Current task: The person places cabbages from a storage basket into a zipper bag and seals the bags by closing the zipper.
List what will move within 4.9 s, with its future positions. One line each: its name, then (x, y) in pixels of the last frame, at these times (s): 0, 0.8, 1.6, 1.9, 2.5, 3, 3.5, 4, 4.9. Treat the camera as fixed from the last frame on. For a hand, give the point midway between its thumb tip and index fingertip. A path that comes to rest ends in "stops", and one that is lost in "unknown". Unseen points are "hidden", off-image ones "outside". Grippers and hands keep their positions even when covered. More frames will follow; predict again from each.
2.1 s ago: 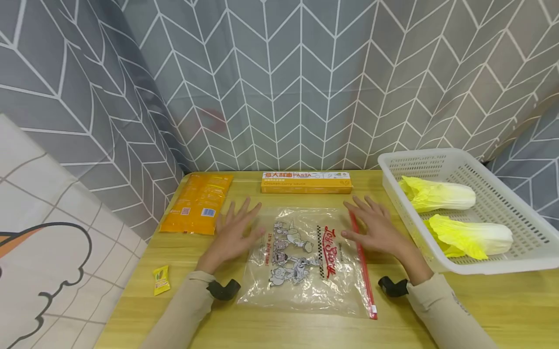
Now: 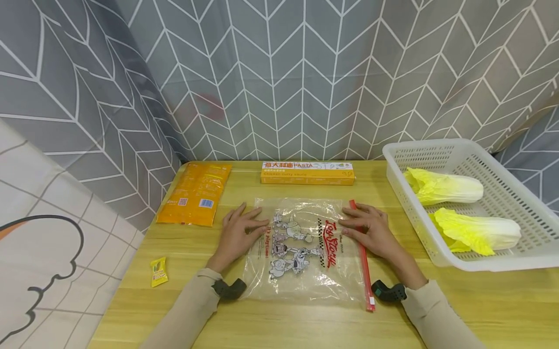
clear printed zipper bag with red zip: (305, 250) (304, 250) (298, 226) (294, 221) (293, 220) (293, 219) (295, 211) (296, 207) (289, 200)
left hand: (265, 227) (264, 227) (258, 201) (257, 195) (257, 197) (264, 210) (284, 230) (290, 239) (270, 221)
right hand: (340, 228) (341, 228) (333, 203) (329, 198) (325, 221) (323, 228) (322, 225) (323, 220) (319, 222)

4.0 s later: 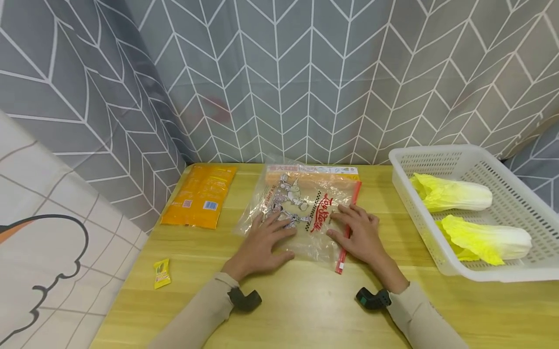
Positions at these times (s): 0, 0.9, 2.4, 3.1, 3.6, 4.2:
clear printed zipper bag with red zip: (300, 210) (293, 203) (276, 202) (273, 202) stops
left hand: (294, 243) (274, 224) (242, 223) (260, 227) (288, 241) (282, 244)
right hand: (328, 225) (323, 226) (315, 233) (311, 234) (311, 233) (314, 230)

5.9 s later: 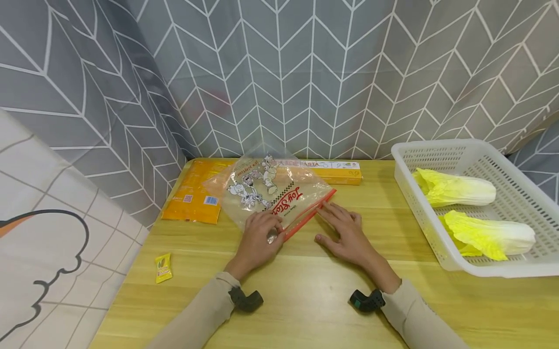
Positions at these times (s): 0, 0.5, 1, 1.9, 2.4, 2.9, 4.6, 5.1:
right hand: (314, 223) (314, 224) (316, 221) (350, 187) (405, 165) (440, 165) unknown

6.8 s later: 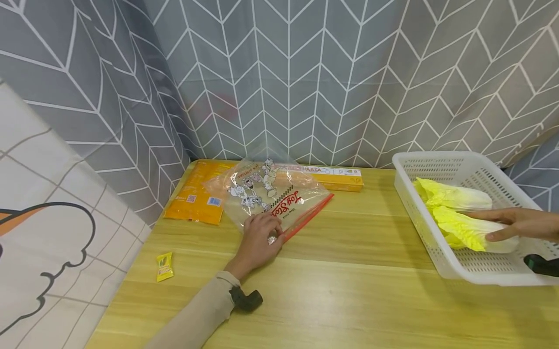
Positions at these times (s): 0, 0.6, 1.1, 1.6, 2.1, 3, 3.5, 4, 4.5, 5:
clear printed zipper bag with red zip: (268, 192) (258, 190) (258, 190) stops
napa cabbage: (475, 229) (475, 222) (484, 214) (478, 198) (471, 181) (371, 169) (341, 175) (319, 205) (314, 207) (303, 205)
left hand: (280, 238) (270, 234) (269, 232) (267, 228) (266, 227) (267, 229) (266, 228) (263, 225) stops
right hand: (473, 224) (478, 214) (485, 203) unknown

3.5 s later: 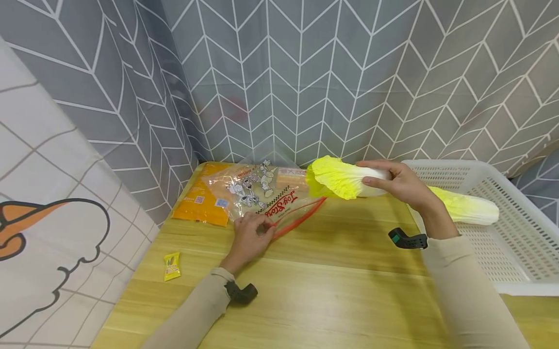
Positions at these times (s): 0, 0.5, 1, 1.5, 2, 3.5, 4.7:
napa cabbage: (349, 179) (327, 208) (322, 211) (310, 208) (306, 217) (299, 203) (296, 203)
left hand: (273, 230) (270, 227) (270, 225) (269, 223) (263, 219) (275, 228) (273, 225)
right hand: (359, 173) (341, 199) (331, 204) (319, 205) (315, 215) (308, 203) (314, 206)

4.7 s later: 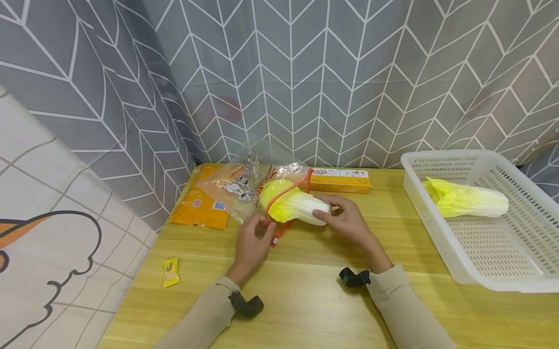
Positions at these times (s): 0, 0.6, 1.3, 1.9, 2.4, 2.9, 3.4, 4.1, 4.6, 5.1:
clear printed zipper bag with red zip: (256, 189) (260, 184) (265, 170) (261, 174) (263, 175) (256, 178) (246, 176) (246, 183) (248, 183) (250, 184)
napa cabbage: (294, 203) (294, 191) (296, 170) (283, 185) (281, 182) (270, 191) (265, 189) stops
right hand: (312, 206) (305, 201) (312, 190) (297, 198) (289, 198) (288, 201) (280, 204) stops

